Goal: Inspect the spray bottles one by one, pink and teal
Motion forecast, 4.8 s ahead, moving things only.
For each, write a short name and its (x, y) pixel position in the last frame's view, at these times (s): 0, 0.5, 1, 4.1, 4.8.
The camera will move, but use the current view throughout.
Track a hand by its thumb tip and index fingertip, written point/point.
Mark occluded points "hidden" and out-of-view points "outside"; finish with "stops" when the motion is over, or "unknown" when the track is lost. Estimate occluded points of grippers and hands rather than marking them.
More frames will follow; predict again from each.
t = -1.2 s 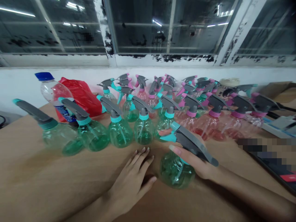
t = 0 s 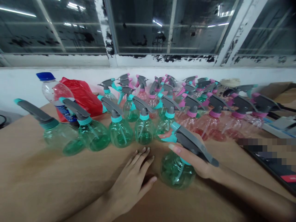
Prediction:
right hand: (171, 148)/(167, 142) (170, 150)/(163, 137) (170, 150)/(163, 137) unknown

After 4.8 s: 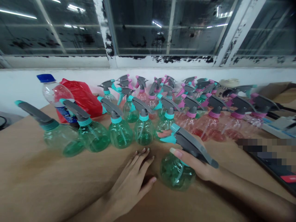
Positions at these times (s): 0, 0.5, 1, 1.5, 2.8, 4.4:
green spray bottle with teal trigger: hidden (172, 169) (104, 197) (7, 198) (22, 141) (22, 141)
green spray bottle with teal trigger: (60, 135) (60, 135) (60, 135) (60, 135) (51, 173) hidden
left hand: (154, 177)/(156, 157) (161, 195)/(157, 157) (120, 217)/(113, 182) (3, 216)/(5, 186) outside (164, 198)/(161, 157)

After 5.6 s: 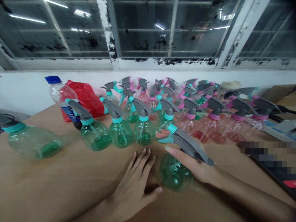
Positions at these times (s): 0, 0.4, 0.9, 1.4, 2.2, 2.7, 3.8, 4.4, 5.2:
right hand: (167, 150)/(160, 137) (167, 150)/(159, 137) (166, 150)/(162, 142) (168, 150)/(162, 138) (168, 150)/(162, 137) (167, 151)/(161, 137) (168, 150)/(162, 139) (168, 149)/(162, 139) (168, 148)/(164, 144)

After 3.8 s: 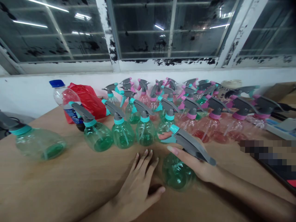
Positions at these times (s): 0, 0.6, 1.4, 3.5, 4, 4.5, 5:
green spray bottle with teal trigger: (179, 165) (180, 164) (180, 166) (180, 166) (170, 169) (133, 190) (42, 198)
left hand: (161, 188)/(160, 158) (161, 189)/(160, 158) (161, 189)/(159, 158) (161, 187)/(160, 158) (168, 195)/(160, 158) (144, 219)/(131, 173) (63, 205)/(53, 174)
right hand: (170, 150)/(164, 139) (169, 149)/(163, 139) (169, 148)/(166, 144) (171, 152)/(164, 140) (161, 157)/(157, 143) (110, 181)/(111, 159) outside/(25, 160)

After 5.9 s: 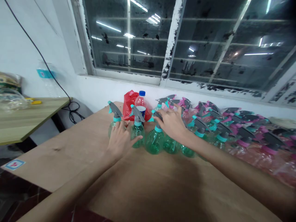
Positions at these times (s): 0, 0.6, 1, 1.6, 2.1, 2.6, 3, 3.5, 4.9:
green spray bottle with teal trigger: (155, 136) (181, 176) (217, 187) (235, 187) (232, 185) (230, 185) (238, 186) stops
left hand: (141, 134)/(134, 123) (195, 196)/(183, 161) (239, 211)/(226, 172) (253, 212)/(232, 170) (248, 209)/(230, 168) (244, 207)/(224, 167) (218, 192)/(207, 161) (203, 185)/(202, 166) (204, 196)/(203, 171)
right hand: (155, 116)/(157, 113) (191, 158)/(184, 144) (244, 192)/(233, 168) (248, 169)/(239, 158) (243, 171)/(233, 159) (240, 168)/(232, 161) (240, 169)/(232, 155) (241, 169)/(230, 154) (241, 168)/(237, 169)

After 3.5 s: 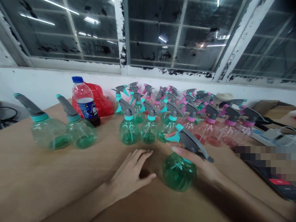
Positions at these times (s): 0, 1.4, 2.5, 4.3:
left hand: (153, 174)/(153, 154) (155, 184)/(155, 158) stops
right hand: (174, 150)/(169, 136) (175, 148)/(175, 150) (176, 148)/(170, 146) (177, 148)/(172, 146)

